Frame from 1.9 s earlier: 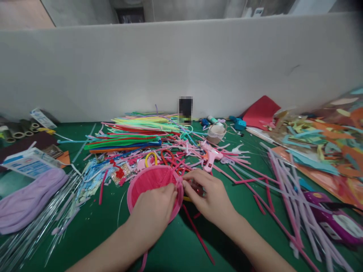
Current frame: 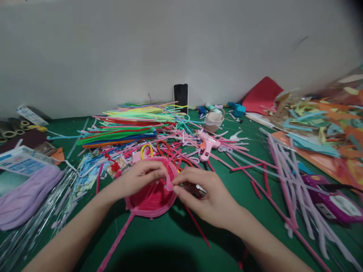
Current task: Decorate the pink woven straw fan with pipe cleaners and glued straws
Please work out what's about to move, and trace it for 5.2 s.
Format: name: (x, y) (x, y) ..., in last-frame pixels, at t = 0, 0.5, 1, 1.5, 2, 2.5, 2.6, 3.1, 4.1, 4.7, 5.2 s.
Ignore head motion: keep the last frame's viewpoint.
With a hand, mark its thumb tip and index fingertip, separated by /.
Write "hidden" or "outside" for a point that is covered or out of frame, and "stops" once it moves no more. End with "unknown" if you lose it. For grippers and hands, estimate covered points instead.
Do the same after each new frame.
pink pipe cleaner with a coiled end: (168, 184) (167, 179) (169, 185) (169, 183) (170, 175) (171, 175) (168, 176) (167, 190) (174, 171) (171, 177) (173, 174)
left hand: (168, 172)/(163, 185) (167, 184)/(172, 170) (166, 182)/(170, 182) (169, 184)/(174, 181) (171, 179)/(173, 164) (165, 188)/(167, 186) (158, 187)/(162, 187) (168, 179)/(166, 186) (162, 181)/(160, 188) (174, 183)/(174, 176) (158, 184)/(163, 188)
right hand: (175, 187)/(170, 190) (172, 184)/(167, 183) (170, 190)/(171, 191) (171, 183)/(173, 193) (173, 180)/(176, 184) (176, 175)/(177, 176) (176, 179)/(174, 180) (174, 196)/(170, 196) (184, 176)/(177, 176) (178, 181)/(176, 179) (183, 177)/(178, 180)

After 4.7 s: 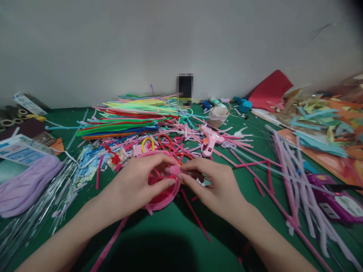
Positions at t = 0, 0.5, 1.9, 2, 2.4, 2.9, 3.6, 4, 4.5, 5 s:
pink pipe cleaner with a coiled end: (174, 172) (175, 168) (176, 178) (175, 177) (170, 174) (173, 173) (168, 178) (172, 173) (168, 182) (169, 184)
left hand: (176, 177)/(177, 171) (160, 178)/(165, 182) (174, 179)/(175, 179) (171, 177)/(173, 177) (164, 175)/(168, 171) (165, 175)/(172, 173) (170, 180)/(172, 176) (164, 178)/(171, 175) (171, 184)/(172, 183) (170, 187)/(173, 186)
right hand: (181, 175)/(179, 174) (186, 172)/(180, 174) (180, 182)/(178, 184) (187, 182)/(186, 185) (188, 175)/(185, 171) (177, 172)/(172, 172) (171, 185)/(172, 185) (165, 177)/(177, 187) (178, 186)/(171, 186) (173, 179)/(173, 187)

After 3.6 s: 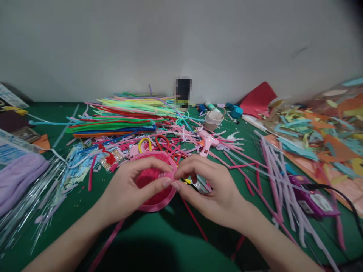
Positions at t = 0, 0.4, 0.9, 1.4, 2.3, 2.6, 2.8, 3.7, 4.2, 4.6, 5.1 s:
pink pipe cleaner with a coiled end: (171, 178) (174, 173) (170, 182) (170, 184) (170, 174) (172, 174) (170, 173) (168, 169) (168, 181) (167, 173) (168, 177)
left hand: (172, 179)/(174, 176) (166, 178)/(173, 176) (172, 184)/(173, 183) (171, 187)/(174, 186) (168, 175)/(167, 179) (168, 174)/(170, 178) (167, 172)/(169, 177) (168, 166)/(168, 174) (163, 179)/(166, 184) (166, 170)/(164, 179) (167, 181)/(167, 180)
right hand: (174, 184)/(175, 185) (167, 177)/(179, 187) (180, 186)/(173, 186) (175, 179)/(175, 187) (177, 178)/(173, 175) (176, 177)/(176, 179) (175, 173)/(175, 176) (179, 169)/(170, 168) (164, 188)/(172, 191) (176, 181)/(165, 175) (171, 174)/(173, 184)

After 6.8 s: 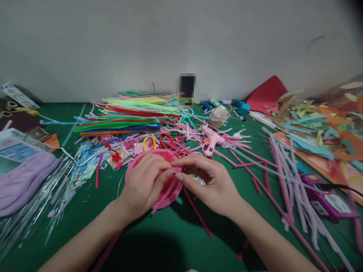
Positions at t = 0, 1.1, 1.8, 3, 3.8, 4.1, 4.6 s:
pink pipe cleaner with a coiled end: (175, 172) (180, 180) (179, 176) (177, 167) (174, 177) (175, 189) (177, 172)
left hand: (171, 172)/(173, 175) (176, 175)/(175, 184) (179, 172)/(176, 176) (174, 166)/(171, 170) (177, 173)/(173, 178) (180, 183)/(174, 188) (177, 168)/(170, 171)
right hand: (176, 176)/(172, 169) (174, 177)/(178, 171) (178, 177)/(178, 169) (177, 171)/(178, 172) (171, 184)/(177, 184) (173, 192)/(179, 196) (174, 173)/(173, 177)

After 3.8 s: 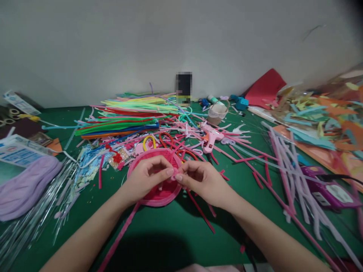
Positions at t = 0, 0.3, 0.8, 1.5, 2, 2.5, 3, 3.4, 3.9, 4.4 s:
pink pipe cleaner with a coiled end: (174, 175) (176, 187) (176, 169) (176, 198) (177, 166) (179, 176) (179, 167) (174, 168) (175, 161) (172, 160)
left hand: (177, 170)/(172, 176) (180, 181)/(174, 185) (176, 166)/(170, 169) (177, 191)/(171, 195) (176, 167)/(171, 173) (179, 175)/(175, 180) (180, 170)/(177, 169) (174, 165)/(170, 174) (176, 164)/(173, 172) (174, 161)/(171, 165)
right hand: (170, 182)/(177, 181) (174, 189)/(180, 193) (173, 171)/(173, 174) (171, 207)/(174, 206) (174, 172)/(175, 176) (177, 169)/(180, 174) (178, 161)/(179, 169) (175, 171)/(178, 175) (175, 166)/(177, 169) (178, 166)/(174, 165)

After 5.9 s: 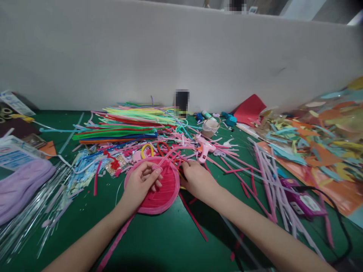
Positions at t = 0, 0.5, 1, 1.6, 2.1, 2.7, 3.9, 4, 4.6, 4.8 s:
pink pipe cleaner with a coiled end: (163, 162) (150, 161) (128, 148) (143, 159) (154, 169) (151, 158) (162, 177) (162, 178) (164, 186) (161, 175)
scissors with red and yellow handles: (185, 175) (206, 155) (209, 155) (154, 200) (155, 207) (175, 213) (175, 212) (176, 211) (177, 210) (202, 198)
left hand: (164, 168)/(158, 172) (155, 164)/(152, 169) (131, 151)/(132, 158) (143, 163)/(142, 170) (155, 169)/(154, 176) (151, 164)/(150, 163) (163, 178)/(158, 188) (164, 179)/(158, 190) (166, 179)/(162, 189) (165, 179)/(161, 179)
right hand: (181, 176)/(181, 172) (200, 151)/(206, 154) (237, 178)/(211, 151) (162, 227)/(133, 211) (145, 221)/(156, 199) (171, 208)/(159, 206) (161, 216)/(160, 208) (162, 210)/(163, 215) (166, 203)/(170, 211) (186, 189)/(196, 187)

